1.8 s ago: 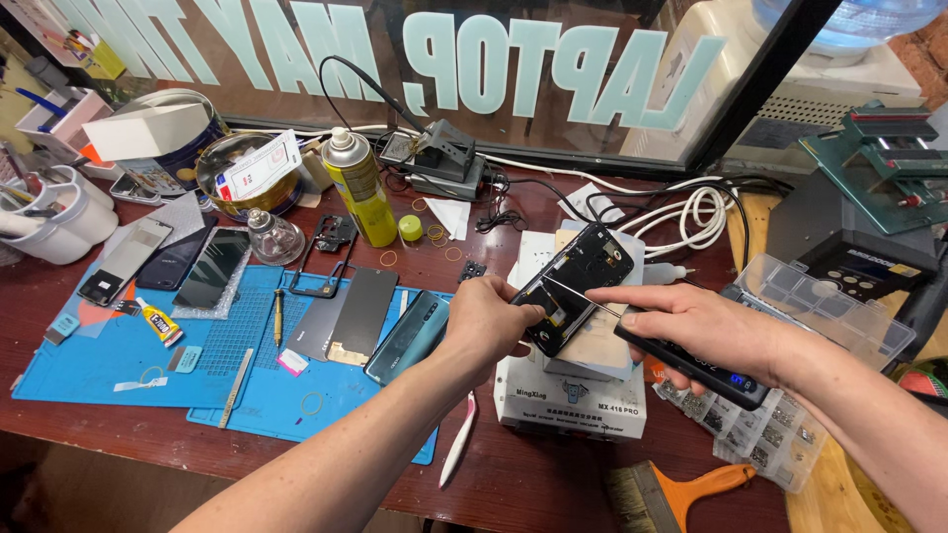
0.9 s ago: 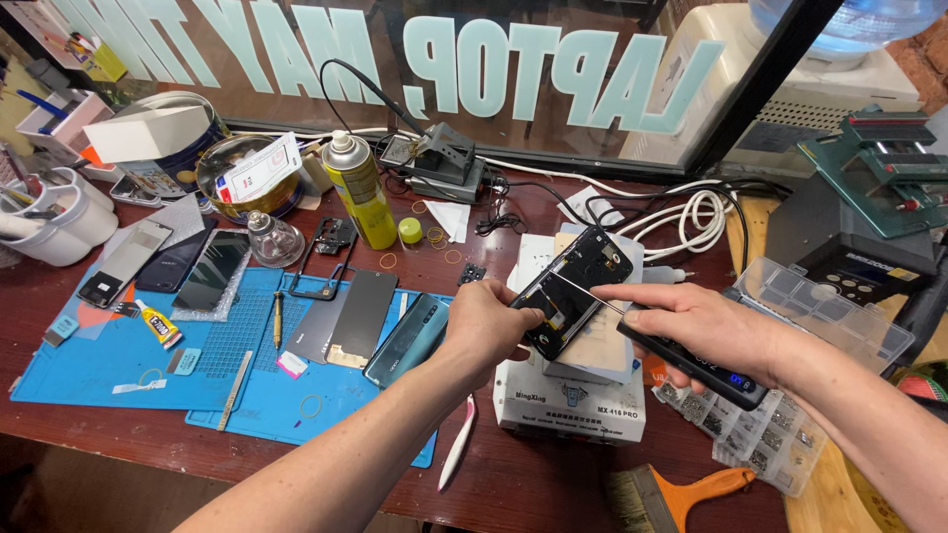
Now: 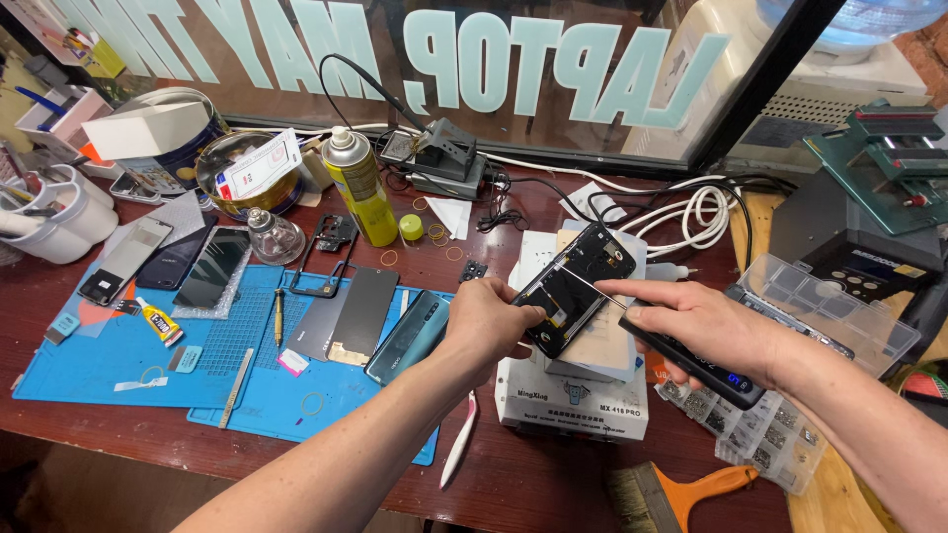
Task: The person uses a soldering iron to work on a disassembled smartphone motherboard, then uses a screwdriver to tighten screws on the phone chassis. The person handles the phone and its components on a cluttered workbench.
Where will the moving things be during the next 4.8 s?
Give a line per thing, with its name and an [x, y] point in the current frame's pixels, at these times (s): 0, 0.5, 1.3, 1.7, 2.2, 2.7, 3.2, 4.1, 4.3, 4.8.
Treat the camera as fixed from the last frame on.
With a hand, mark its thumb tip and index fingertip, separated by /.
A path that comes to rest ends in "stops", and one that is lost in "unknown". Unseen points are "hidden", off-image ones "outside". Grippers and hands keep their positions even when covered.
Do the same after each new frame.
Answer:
black electric screwdriver with blue display: [684, 358] [683, 360] [680, 360] [677, 359] [682, 366] [661, 377] [655, 381] [662, 370] [665, 374] [659, 380]
right hand: [627, 313]/[597, 285] [625, 314]/[596, 285] [626, 315]/[593, 283] [621, 315]/[591, 285] [619, 327]/[579, 296] [595, 348]/[553, 316] [586, 350]/[551, 320] [594, 338]/[559, 306] [594, 350]/[551, 319] [589, 350]/[550, 318]

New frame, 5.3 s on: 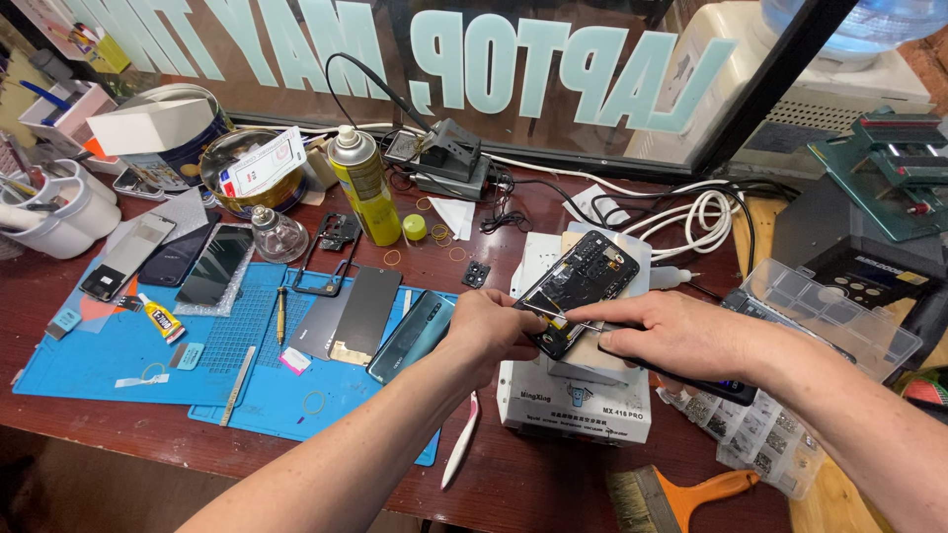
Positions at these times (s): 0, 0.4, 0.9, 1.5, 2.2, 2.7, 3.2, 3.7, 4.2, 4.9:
black electric screwdriver with blue display: [671, 369] [670, 368] [663, 374] [667, 366] [670, 362] [663, 372] [663, 373] [661, 369] [666, 363] [661, 397]
left hand: [540, 322]/[527, 311] [541, 323]/[527, 310] [539, 322]/[526, 310] [538, 322]/[526, 310] [539, 323]/[525, 309] [543, 326]/[522, 300] [542, 324]/[524, 305] [540, 320]/[526, 307] [539, 320]/[526, 308] [514, 290]/[533, 312]
right hand: [609, 344]/[578, 322] [604, 342]/[570, 318] [604, 342]/[568, 316] [598, 337]/[565, 312] [600, 331]/[568, 309] [597, 348]/[557, 325] [595, 347]/[553, 322] [594, 344]/[557, 315] [603, 333]/[568, 310] [619, 351]/[602, 307]

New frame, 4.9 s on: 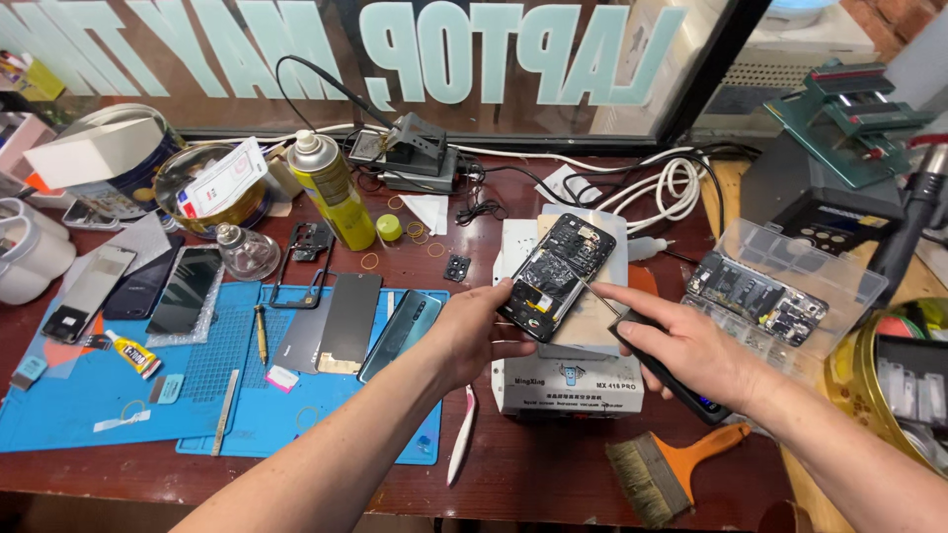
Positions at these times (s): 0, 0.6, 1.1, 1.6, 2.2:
black electric screwdriver with blue display: [662, 367] [612, 439] [650, 459] [669, 434] [683, 395]
left hand: [505, 280]/[526, 298] [503, 292]/[531, 312] [513, 295]/[519, 292] [512, 291]/[518, 279] [512, 292]/[522, 283]
right hand: [616, 327]/[594, 286] [567, 392]/[548, 340] [605, 413]/[581, 360] [623, 385]/[592, 336] [644, 350]/[619, 306]

